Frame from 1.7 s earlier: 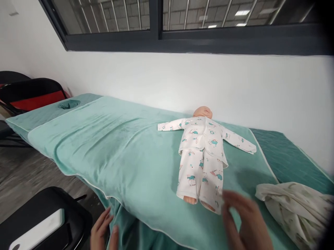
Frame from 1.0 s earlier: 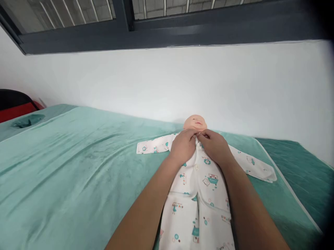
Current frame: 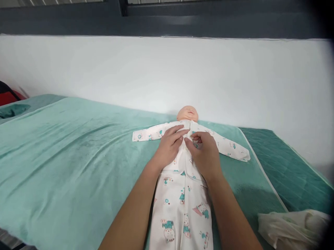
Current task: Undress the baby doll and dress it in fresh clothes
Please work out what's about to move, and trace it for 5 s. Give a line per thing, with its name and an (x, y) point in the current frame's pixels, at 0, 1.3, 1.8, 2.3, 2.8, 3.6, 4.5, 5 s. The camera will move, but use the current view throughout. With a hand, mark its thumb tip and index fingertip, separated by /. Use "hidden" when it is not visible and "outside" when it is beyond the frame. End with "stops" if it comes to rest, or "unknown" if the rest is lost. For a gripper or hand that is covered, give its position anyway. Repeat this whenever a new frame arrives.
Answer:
white baby shirt with teal print: (185, 149) (187, 148) (187, 148) (187, 148) (187, 147) (187, 146) (188, 145) (193, 141)
left hand: (182, 137)/(190, 131) (182, 139)/(192, 135) (182, 139)/(191, 132) (186, 152)/(190, 151) (186, 146)/(188, 148) (186, 147)/(191, 148) (191, 153)/(186, 150) (155, 127)/(152, 130)
right hand: (188, 139)/(193, 137) (193, 138)/(192, 140) (198, 137)/(197, 139) (195, 139)/(198, 142) (191, 152)/(192, 157) (192, 149)/(191, 150) (206, 141)/(208, 141) (192, 144)/(197, 148)

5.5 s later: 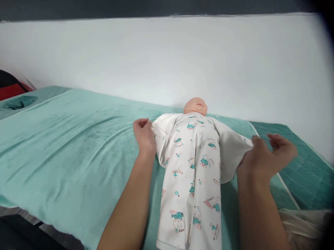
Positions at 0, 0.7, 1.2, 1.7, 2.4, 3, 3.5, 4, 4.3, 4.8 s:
baby doll: (193, 141) (193, 141) (193, 141) (193, 141) (190, 140) (200, 145) (201, 147) (194, 140) stops
white baby shirt with teal print: (225, 144) (223, 159) (222, 157) (232, 152) (163, 144) (168, 144) (169, 146) (165, 145) (161, 143) (222, 160)
left hand: (150, 123)/(146, 120) (170, 117)/(172, 114) (164, 117)/(170, 115) (164, 122)/(172, 117) (160, 122)/(162, 120) (157, 122)/(164, 118) (154, 128)/(159, 122) (156, 124)/(160, 119) (153, 125)/(157, 117) (225, 134)/(219, 135)
right hand: (257, 140)/(267, 136) (217, 121)/(214, 122) (223, 120)/(215, 112) (217, 122)/(211, 120) (167, 125)/(166, 125) (175, 119)/(173, 119) (175, 119)/(172, 119) (207, 118)/(204, 113) (215, 130)/(214, 125) (224, 129)/(222, 127)

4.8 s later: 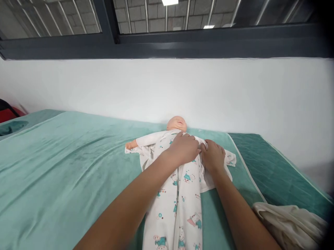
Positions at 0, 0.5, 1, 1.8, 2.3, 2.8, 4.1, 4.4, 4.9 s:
baby doll: (176, 154) (175, 147) (172, 144) (169, 144) (166, 144) (166, 145) (172, 157) stops
white baby shirt with teal print: (206, 174) (208, 167) (208, 163) (208, 164) (209, 164) (211, 166) (220, 172) stops
white baby pants with teal print: (175, 198) (175, 198) (175, 198) (175, 198) (175, 198) (175, 198) (172, 203) (171, 208) (174, 213)
left hand: (201, 149)/(198, 150) (202, 150)/(203, 148) (195, 147)/(201, 144) (202, 146)/(204, 142) (199, 141)/(202, 139) (201, 143)/(203, 138) (171, 146)/(164, 146) (165, 142)/(164, 151) (151, 154)/(154, 156)
right hand: (204, 144)/(203, 142) (215, 145)/(213, 145) (218, 146)/(214, 147) (219, 145)/(216, 145) (219, 144)/(218, 145) (221, 149)/(218, 143) unknown

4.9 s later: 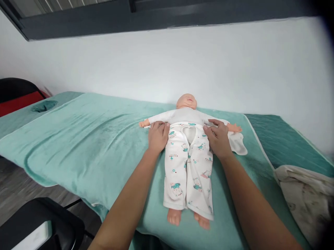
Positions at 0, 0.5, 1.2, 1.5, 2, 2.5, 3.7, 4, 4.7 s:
white baby pants with teal print: (188, 168) (188, 169) (195, 177) (194, 174) (189, 157) (187, 162) (186, 154) (186, 154) (186, 162)
left hand: (168, 125)/(169, 128) (167, 129)/(168, 134) (171, 132)/(171, 136) (175, 137)/(174, 130) (176, 123)/(175, 116) (170, 133)/(175, 131) (170, 137)/(173, 136) (167, 143)/(174, 140) (165, 158)/(172, 153)
right hand: (205, 128)/(206, 137) (206, 132)/(211, 143) (215, 133)/(221, 145) (209, 143)/(209, 137) (199, 129)/(205, 133) (202, 134)/(205, 138) (194, 151)/(199, 141) (194, 147)/(199, 143) (193, 185)/(198, 160)

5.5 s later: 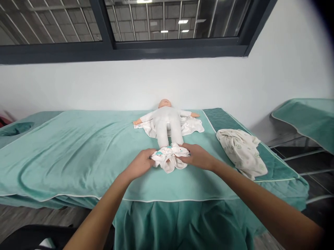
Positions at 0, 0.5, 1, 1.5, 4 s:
white baby pants with teal print: (169, 157) (165, 154) (182, 139) (174, 145) (159, 160)
left hand: (154, 160)/(155, 162) (143, 142)/(153, 135) (159, 118)/(151, 110) (146, 108)/(136, 118) unknown
right hand: (179, 158)/(177, 151) (182, 142)/(184, 142) (170, 79)/(183, 85) (188, 109)/(195, 109) (143, 110)/(148, 115)

